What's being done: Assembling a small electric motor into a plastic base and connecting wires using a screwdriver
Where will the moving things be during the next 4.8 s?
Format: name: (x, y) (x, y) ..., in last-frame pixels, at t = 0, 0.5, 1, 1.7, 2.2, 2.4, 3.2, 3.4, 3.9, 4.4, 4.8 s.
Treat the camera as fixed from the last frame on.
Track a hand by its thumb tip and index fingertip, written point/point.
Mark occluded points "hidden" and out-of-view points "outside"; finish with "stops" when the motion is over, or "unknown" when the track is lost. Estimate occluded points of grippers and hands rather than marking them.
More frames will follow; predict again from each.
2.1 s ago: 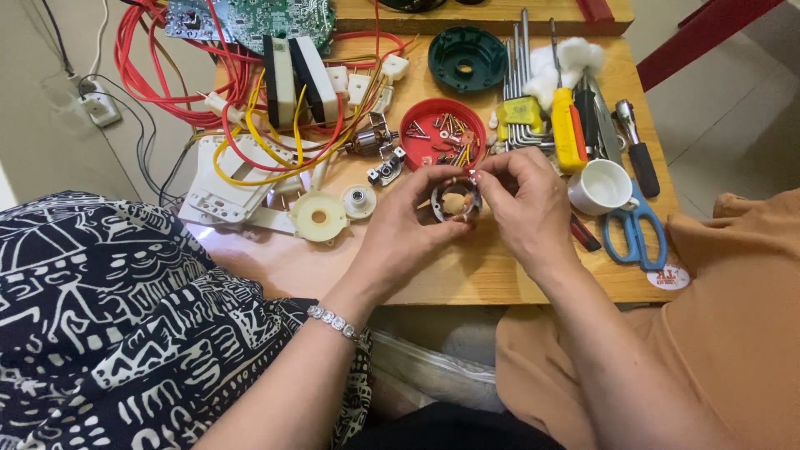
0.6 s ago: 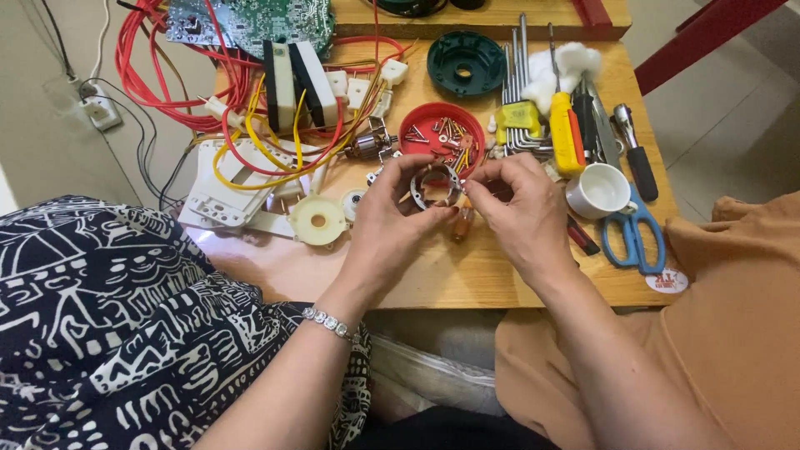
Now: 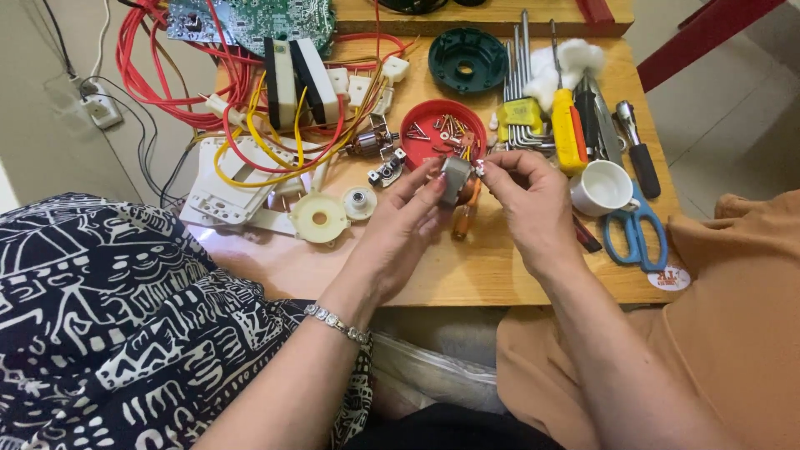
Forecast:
gray metal motor stator with copper coils: (456, 183) (455, 187) (452, 186) (454, 198) (448, 207) (444, 202) (432, 175) (437, 180) (429, 177) stops
left hand: (444, 179)/(439, 160) (438, 172)/(460, 179) (429, 168)/(455, 182) (432, 168)/(461, 190) (429, 162)/(459, 192) (424, 159)/(453, 188) (402, 161)/(434, 181) (408, 164)/(438, 183) (398, 162)/(430, 176) (397, 158)/(430, 177) (398, 149)/(427, 169)
right hand: (483, 167)/(483, 162) (479, 166)/(480, 163) (477, 172)/(477, 160) (476, 167)/(472, 160) (470, 171)/(467, 163) (473, 169)/(470, 163) (469, 175)/(469, 168) (474, 172)/(475, 166) (463, 176)/(467, 165) (461, 181)/(465, 171) (461, 188)/(461, 176)

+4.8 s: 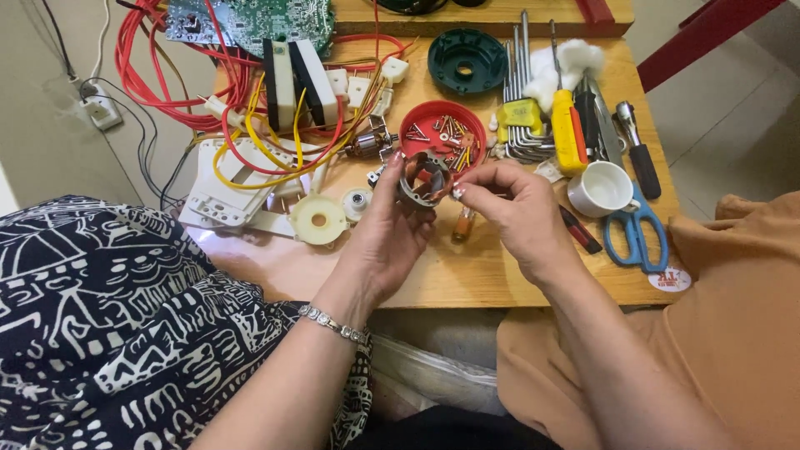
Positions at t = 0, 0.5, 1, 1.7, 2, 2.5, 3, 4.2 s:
left hand: (397, 150)/(426, 170) (399, 153)/(436, 171) (388, 150)/(426, 171) (404, 150)/(431, 167) (402, 151)/(431, 171) (407, 152)/(434, 171) (415, 154)/(436, 168) (402, 151)/(432, 170)

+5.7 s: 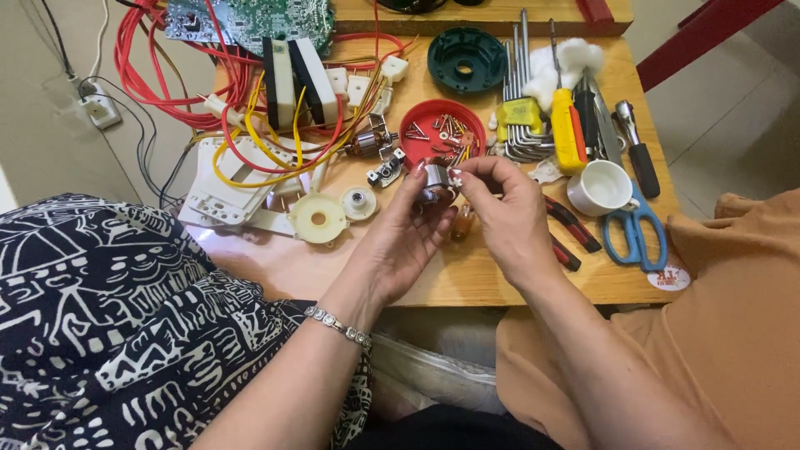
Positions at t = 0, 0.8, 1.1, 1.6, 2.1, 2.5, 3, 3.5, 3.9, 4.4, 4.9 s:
left hand: (421, 163)/(439, 187) (419, 161)/(435, 179) (420, 158)/(439, 171) (418, 159)/(435, 173) (399, 147)/(423, 163) (410, 156)/(425, 163) (423, 169)/(429, 171) (421, 165)/(433, 168) (398, 158)/(428, 175) (390, 153)/(429, 168) (387, 156)/(436, 181)
right hand: (459, 175)/(458, 167) (471, 168)/(469, 160) (470, 169)/(469, 159) (455, 180)/(456, 163) (463, 180)/(464, 158) (445, 188)/(448, 168) (455, 185)/(452, 170) (455, 181)/(454, 165) (450, 185)/(450, 167) (453, 184)/(452, 167) (461, 183)/(465, 166)

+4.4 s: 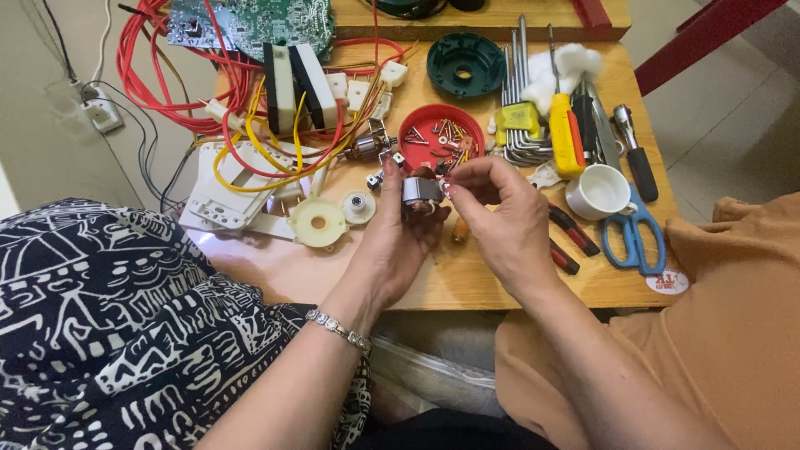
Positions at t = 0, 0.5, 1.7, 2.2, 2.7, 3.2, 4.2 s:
gray metal motor stator with copper coils: (422, 193) (428, 193) (437, 196) (429, 193) (440, 195) (437, 194) (431, 193)
left hand: (389, 158)/(428, 173) (386, 162)/(435, 186) (449, 208)/(442, 181) (444, 208)/(424, 165) (455, 216)/(435, 168) (451, 215)/(432, 171) (428, 188)/(422, 162)
right hand: (451, 190)/(451, 173) (460, 189)/(464, 171) (467, 193)/(470, 183) (463, 196)/(461, 181) (464, 198)/(463, 187) (466, 196)/(465, 185) (454, 202)/(452, 191)

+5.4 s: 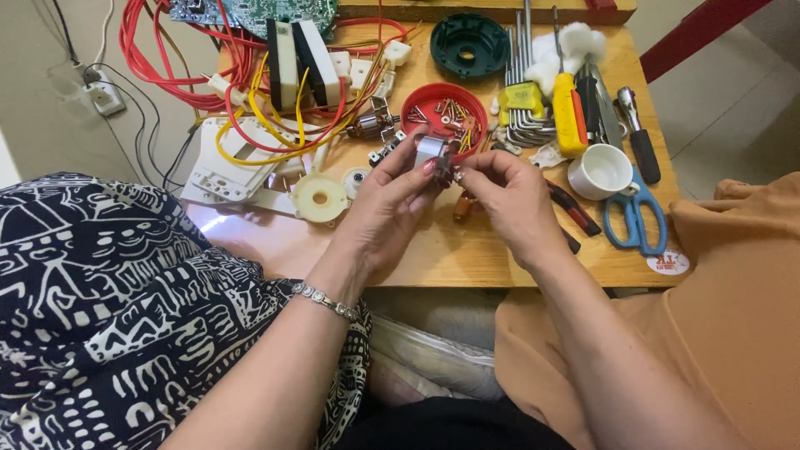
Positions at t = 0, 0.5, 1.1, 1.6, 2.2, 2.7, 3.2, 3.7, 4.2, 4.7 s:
left hand: (436, 168)/(427, 127) (439, 170)/(426, 125) (444, 172)/(431, 127) (444, 170)/(430, 124) (442, 164)/(430, 123) (435, 157)/(428, 133) (434, 162)/(423, 131) (430, 161)/(417, 129) (421, 151)/(412, 129) (415, 138)/(424, 133)

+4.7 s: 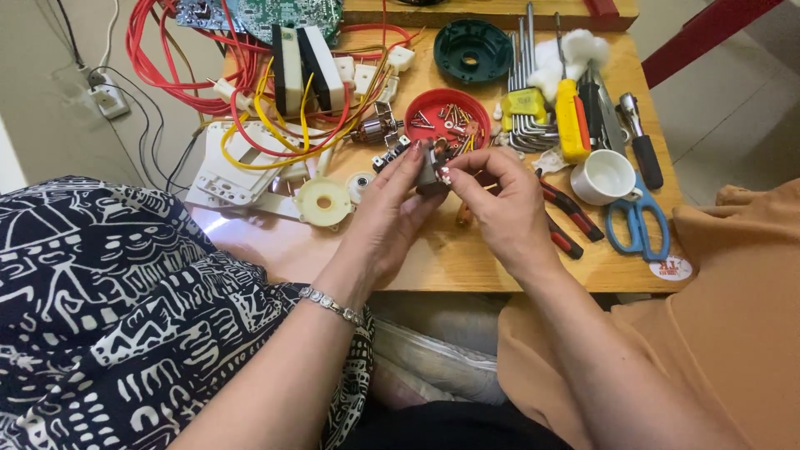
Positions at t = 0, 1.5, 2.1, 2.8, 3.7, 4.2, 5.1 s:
gray metal motor stator with copper coils: (431, 167) (436, 181) (439, 177) (440, 177) (440, 176) (438, 177) (450, 174)
left hand: (421, 144)/(429, 139) (427, 153)/(441, 161) (428, 154)/(429, 146) (427, 158)/(432, 149) (424, 157)/(428, 145) (421, 158)/(424, 159) (473, 198)/(441, 142)
right hand: (451, 173)/(451, 165) (447, 175)/(450, 169) (454, 173)/(458, 164) (452, 171)/(456, 163) (448, 175)/(453, 166) (439, 185)/(444, 177) (473, 165)/(474, 157)

